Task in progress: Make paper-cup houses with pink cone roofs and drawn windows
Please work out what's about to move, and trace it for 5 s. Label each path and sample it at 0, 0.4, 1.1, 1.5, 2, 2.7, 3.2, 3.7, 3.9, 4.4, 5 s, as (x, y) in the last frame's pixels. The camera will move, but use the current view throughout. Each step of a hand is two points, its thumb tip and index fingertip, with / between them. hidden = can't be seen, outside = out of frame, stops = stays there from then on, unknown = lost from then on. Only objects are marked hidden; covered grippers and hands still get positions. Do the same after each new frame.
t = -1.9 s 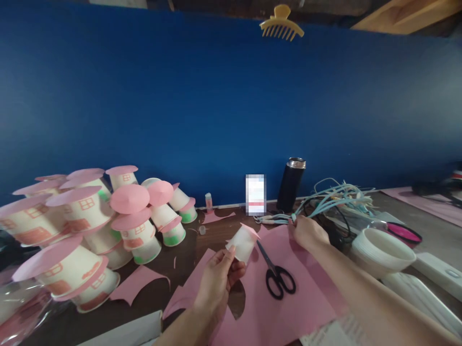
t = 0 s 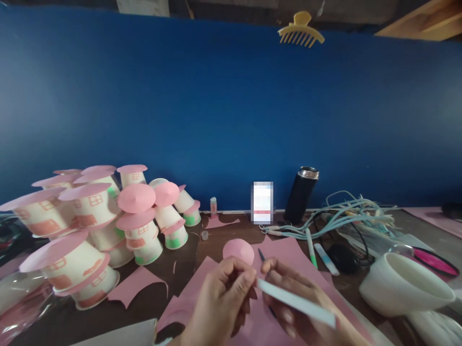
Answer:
white paper-cup house with pink cone roof: (238, 256) (238, 256) (238, 256) (238, 256) (254, 256) (254, 256) (238, 243) (249, 249) (252, 251) (253, 255) (248, 254)
white marker with pink end: (296, 302) (288, 268) (298, 259) (273, 269) (278, 265) (286, 266) (327, 296) (295, 314) (291, 315) (299, 313) (302, 313)
small pink marker cap: (253, 279) hidden hidden hidden hidden (198, 264) stops
left hand: (254, 267)/(252, 284) (263, 288)/(262, 304) (207, 248)/(206, 243) (210, 272)/(219, 269) (229, 256)/(231, 248) (250, 267)/(245, 266) (241, 261)/(243, 279) (245, 265)/(250, 272) (252, 273)/(252, 269) (248, 273)/(248, 272) (249, 275)/(253, 275)
right hand: (272, 269)/(264, 274) (275, 267)/(263, 278) (283, 249)/(278, 247) (255, 270)/(259, 250) (260, 262)/(270, 245) (269, 262)/(275, 244) (306, 269)/(300, 257) (272, 298)/(264, 278) (266, 293)/(260, 278) (272, 291)/(270, 277) (269, 287)/(266, 281)

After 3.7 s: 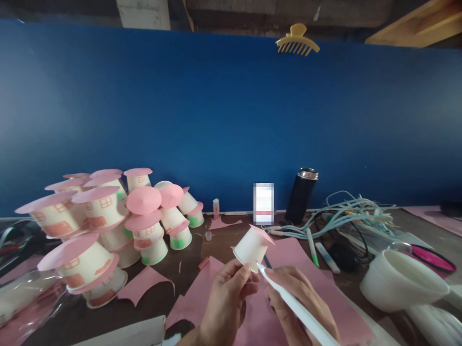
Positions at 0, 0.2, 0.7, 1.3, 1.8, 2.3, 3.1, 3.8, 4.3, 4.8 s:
left hand: (249, 263)/(254, 270) (256, 270)/(256, 266) (252, 270)/(252, 270) (253, 273)/(257, 272) (256, 272)/(258, 271) (255, 272)/(258, 272) stops
right hand: (276, 292)/(268, 273) (270, 288)/(264, 274) (276, 286)/(274, 273) (273, 283)/(270, 277) (271, 281)/(268, 277) (272, 281)/(270, 275) (272, 280)/(269, 276) (270, 280)/(268, 276) (270, 282)/(268, 278) (268, 284)/(268, 283)

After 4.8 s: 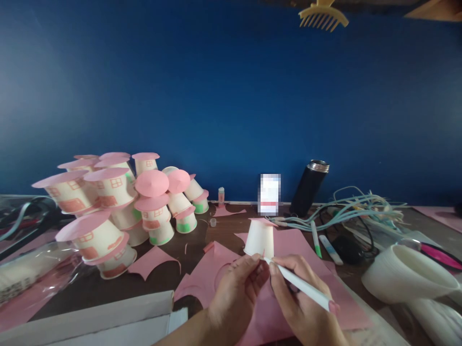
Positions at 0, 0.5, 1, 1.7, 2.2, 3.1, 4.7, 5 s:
white marker with pink end: (302, 285) (301, 286) (310, 283) (308, 281) (304, 281) (300, 281) (297, 256) (322, 266)
left hand: (257, 255)/(261, 257) (257, 256)/(260, 257) (260, 257)/(261, 259) (261, 257)/(264, 259) (262, 256)/(264, 258) (260, 256)/(261, 259) (259, 257)/(260, 258) (250, 251)/(250, 251)
right hand: (274, 268)/(273, 267) (272, 270)/(271, 269) (279, 263)/(278, 261) (278, 263)/(277, 261) (276, 264)/(274, 263) (273, 267)/(273, 267) (285, 243)/(285, 235) (299, 248)/(292, 234)

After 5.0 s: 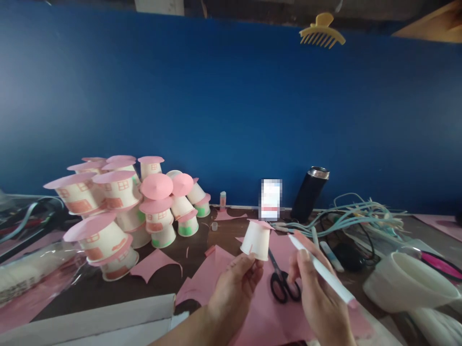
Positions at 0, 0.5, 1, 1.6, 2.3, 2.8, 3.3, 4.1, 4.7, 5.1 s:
white paper-cup house with pink cone roof: (256, 239) (261, 244) (263, 245) (264, 246) (263, 246) (261, 245) (261, 246) (264, 248) stops
white marker with pink end: (323, 272) (309, 285) (304, 285) (303, 286) (302, 285) (303, 285) (305, 286) stops
left hand: (251, 256)/(252, 256) (260, 260)/(261, 265) (266, 262)/(267, 271) (271, 265)/(274, 273) (269, 265)/(272, 277) (269, 265)/(272, 282) (266, 265)/(269, 278) (268, 266)/(273, 272) (267, 264)/(270, 271) (264, 263)/(266, 269)
right hand: (300, 253)/(293, 239) (279, 268)/(277, 262) stops

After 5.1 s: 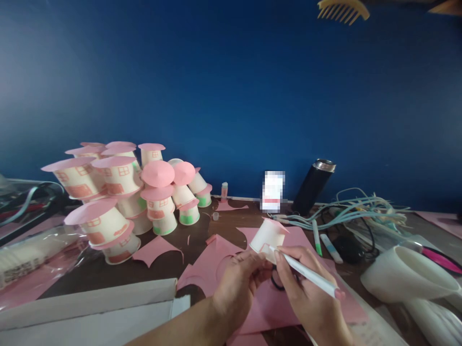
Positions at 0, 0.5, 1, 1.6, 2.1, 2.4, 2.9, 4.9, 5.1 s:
white paper-cup house with pink cone roof: (269, 239) (268, 238) (266, 238) (266, 238) (265, 238) (265, 237) (264, 236) (268, 238) (259, 233)
white marker with pink end: (309, 274) (311, 275) (311, 274) (312, 275) (313, 274) (314, 275) (314, 275) hidden (308, 253)
left hand: (266, 252)/(268, 257) (263, 251)/(264, 254) (260, 251)/(259, 252) (258, 251)/(257, 251) (256, 251)/(256, 253) (255, 250)/(255, 252) (254, 250)/(254, 250) (264, 255)/(266, 255) (258, 251)/(260, 252)

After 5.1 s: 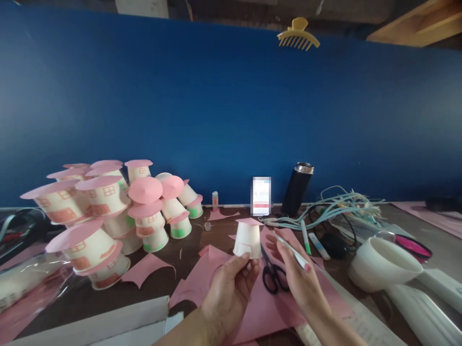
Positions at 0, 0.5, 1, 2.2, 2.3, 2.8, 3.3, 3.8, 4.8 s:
white marker with pink end: (293, 253) (289, 271) (289, 270) (290, 271) (290, 271) (288, 270) (287, 270) (286, 271) (294, 272)
right hand: (280, 241)/(272, 233) (269, 260)/(266, 258) (269, 259)/(266, 258) (269, 260)/(267, 260) (269, 261)/(267, 260) (269, 260)/(266, 261) (267, 260)/(265, 262) (266, 261)/(265, 265) (272, 260)/(269, 258)

